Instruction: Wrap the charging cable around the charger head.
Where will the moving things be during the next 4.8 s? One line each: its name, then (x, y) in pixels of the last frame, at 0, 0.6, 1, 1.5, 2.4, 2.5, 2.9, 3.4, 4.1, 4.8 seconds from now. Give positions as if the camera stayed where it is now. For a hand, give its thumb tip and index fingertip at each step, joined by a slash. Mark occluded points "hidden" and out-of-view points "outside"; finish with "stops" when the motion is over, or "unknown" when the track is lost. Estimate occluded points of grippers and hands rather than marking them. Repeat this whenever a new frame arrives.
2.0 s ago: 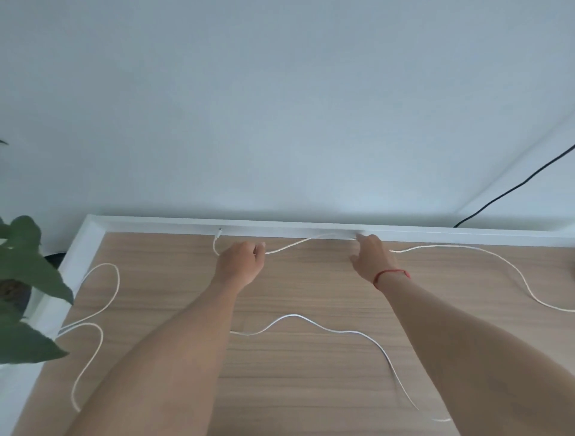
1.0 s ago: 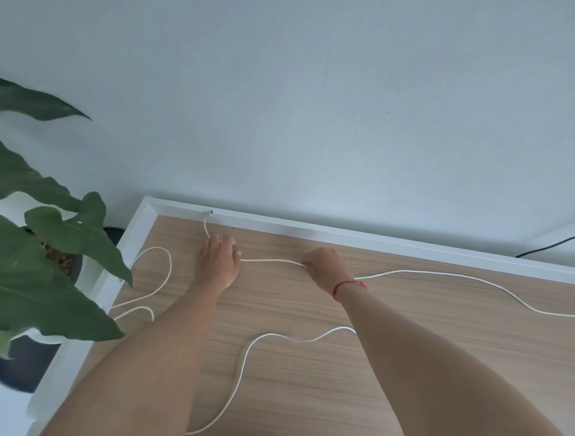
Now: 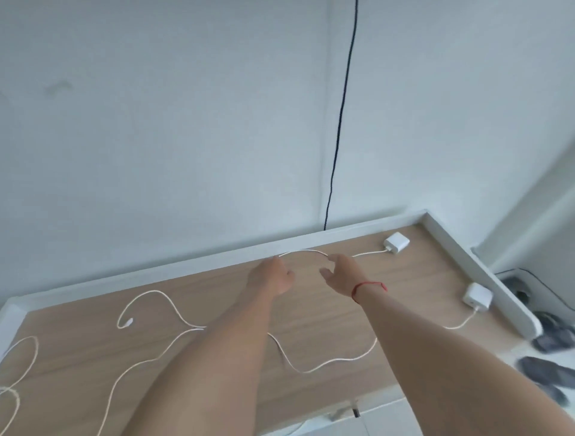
white charger with long cable: (477, 297) (477, 297) (471, 293) (447, 294) (409, 314) (408, 313) (394, 317) (306, 274) (284, 248) (286, 235)
white charger with shorter cable: (274, 258) (236, 293) stops
left hand: (287, 268)/(282, 269) (436, 278)/(420, 269) (447, 277)/(431, 270) (431, 290)/(420, 269) (417, 307)/(417, 293) (423, 320)/(417, 297) (417, 338)/(403, 306) (324, 272)/(305, 269) (273, 242)/(267, 250) (289, 240)/(292, 239)
right hand: (322, 268)/(329, 256) (463, 295)/(467, 285) (484, 292)/(485, 286) (460, 287)/(460, 277) (440, 323)/(447, 332) (447, 322)/(444, 326) (426, 311)/(424, 318) (326, 255)/(338, 271) (292, 237)/(291, 244) (294, 214)/(290, 222)

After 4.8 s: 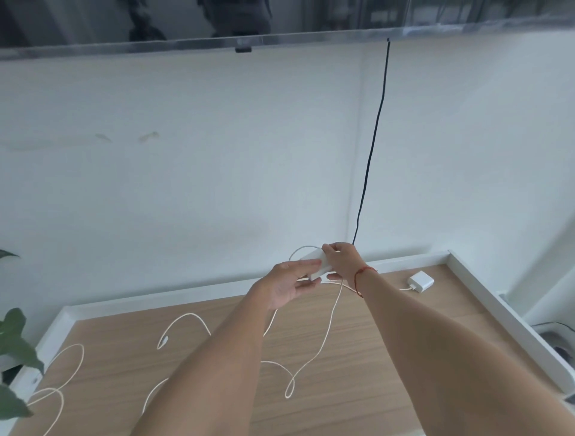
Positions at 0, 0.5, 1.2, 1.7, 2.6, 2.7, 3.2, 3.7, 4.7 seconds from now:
white charger with long cable: (315, 265) (318, 255) (318, 247) (314, 252) (309, 215) (311, 217) (297, 233) (293, 216) (305, 179)
left hand: (322, 268)/(324, 267) (318, 252)/(319, 247) (317, 243)/(319, 237) (304, 242)/(313, 246) (307, 207)/(310, 208) (308, 211)/(311, 211) (296, 225)/(299, 228) (292, 208)/(297, 206) (299, 168)/(305, 175)
right hand: (325, 246)/(321, 253) (332, 249)/(327, 254) (309, 264)/(309, 269) (309, 231)/(311, 245) (313, 229)/(312, 242) (311, 232)/(312, 243) (294, 249)/(298, 261) (293, 180)/(313, 190) (319, 176)/(319, 182)

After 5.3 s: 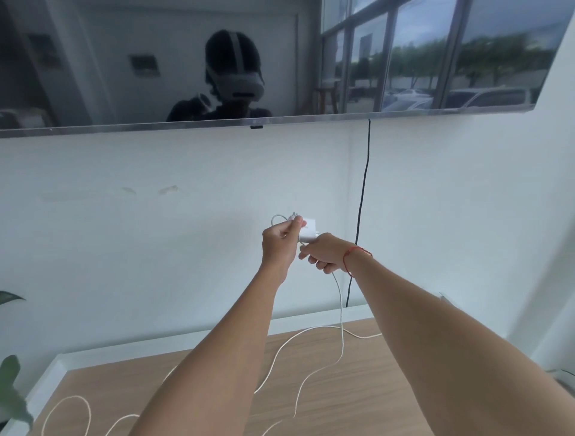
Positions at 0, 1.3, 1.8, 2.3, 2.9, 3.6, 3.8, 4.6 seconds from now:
white charger with long cable: (305, 229) (318, 208) (321, 178) (307, 186) (322, 181) (314, 169) (302, 184) (304, 180)
left hand: (297, 217)/(305, 224) (317, 197)/(320, 201) (318, 168)/(321, 172) (306, 180)/(311, 185) (326, 168)/(325, 174) (313, 158)/(315, 164) (304, 174)/(303, 183) (304, 168)/(307, 176)
right hand: (307, 252)/(303, 259) (317, 163)/(312, 179) (320, 196)/(318, 200) (309, 207)/(309, 223) (334, 142)/(327, 163) (306, 189)/(302, 206) (295, 207)/(295, 226) (300, 135)/(298, 157)

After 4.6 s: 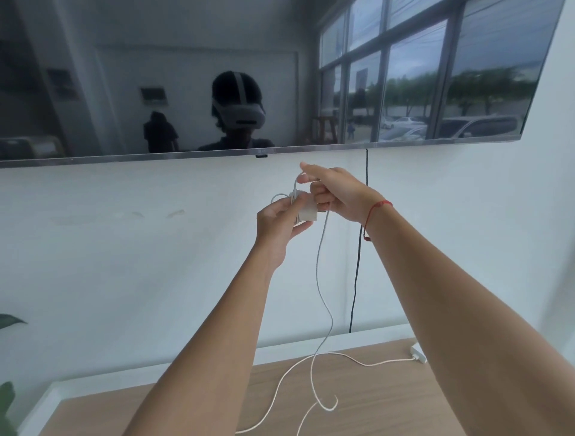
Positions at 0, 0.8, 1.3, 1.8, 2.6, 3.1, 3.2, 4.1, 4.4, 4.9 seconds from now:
white charger with long cable: (305, 206) (296, 203) (301, 202) (293, 204) (285, 213) (291, 200) (291, 195) (279, 211) (286, 213) (298, 201)
left hand: (305, 194)/(307, 202) (295, 193)/(297, 194) (300, 194)/(305, 196) (296, 198)/(298, 202) (281, 198)/(289, 208) (290, 190)/(295, 193) (290, 187)/(294, 190) (283, 201)/(284, 206) (284, 196)/(289, 208) (298, 192)/(300, 195)
right hand: (301, 164)/(299, 184) (305, 213)/(300, 210) (307, 208)/(306, 205) (288, 224)/(286, 236) (289, 176)/(284, 193) (292, 183)/(292, 196) (294, 198)/(293, 207) (287, 186)/(290, 212) (293, 161)/(290, 187) (300, 184)/(304, 203)

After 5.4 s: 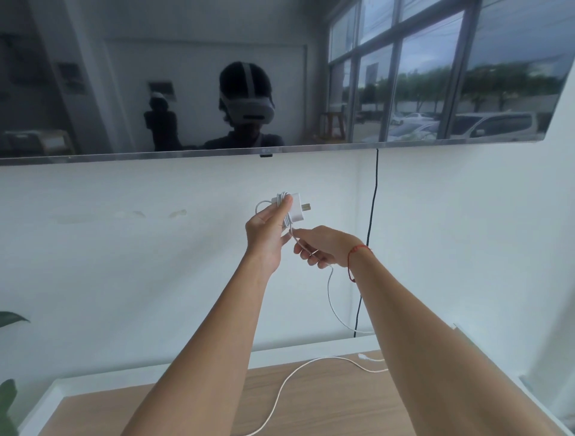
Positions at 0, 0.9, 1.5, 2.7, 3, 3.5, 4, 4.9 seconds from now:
white charger with long cable: (288, 209) (296, 209) (305, 214) (280, 219) (287, 211) (290, 213) (280, 207) (278, 222)
left hand: (292, 199)/(293, 203) (302, 203)/(303, 203) (304, 205)/(307, 207) (287, 209)/(286, 212) (286, 198)/(291, 206) (294, 208)/(295, 213) (289, 202)/(287, 204) (282, 207)/(283, 215)
right hand: (294, 235)/(299, 255) (307, 179)/(303, 192) (310, 191)/(304, 205) (292, 176)/(298, 205) (297, 174)/(294, 193) (296, 188)/(298, 208) (278, 237)/(278, 255) (289, 203)/(287, 198)

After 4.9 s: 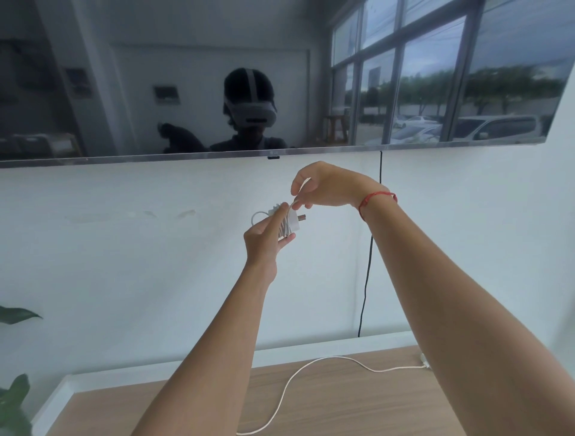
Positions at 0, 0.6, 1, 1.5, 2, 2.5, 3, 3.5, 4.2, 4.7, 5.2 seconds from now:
white charger with long cable: (285, 221) (298, 190) (301, 183) (294, 193) (289, 220) (290, 232) (299, 312) (333, 427) (322, 405) stops
left hand: (289, 207)/(289, 215) (298, 185)/(301, 186) (305, 175)/(308, 181) (302, 186)/(301, 188) (298, 212)/(297, 217) (297, 224)/(298, 230) (305, 301)/(302, 304) (325, 412)/(335, 420) (328, 399)/(321, 404) (323, 403)/(319, 402) (324, 399)/(325, 398)
right hand: (296, 203)/(294, 198) (300, 163)/(299, 174) (300, 198)/(295, 192) (299, 213)/(291, 214) (296, 242)/(294, 250) (304, 248)/(302, 254) (307, 318)/(310, 323) outside (323, 410)/(323, 416) (326, 402)/(327, 409) (322, 397)/(324, 399)

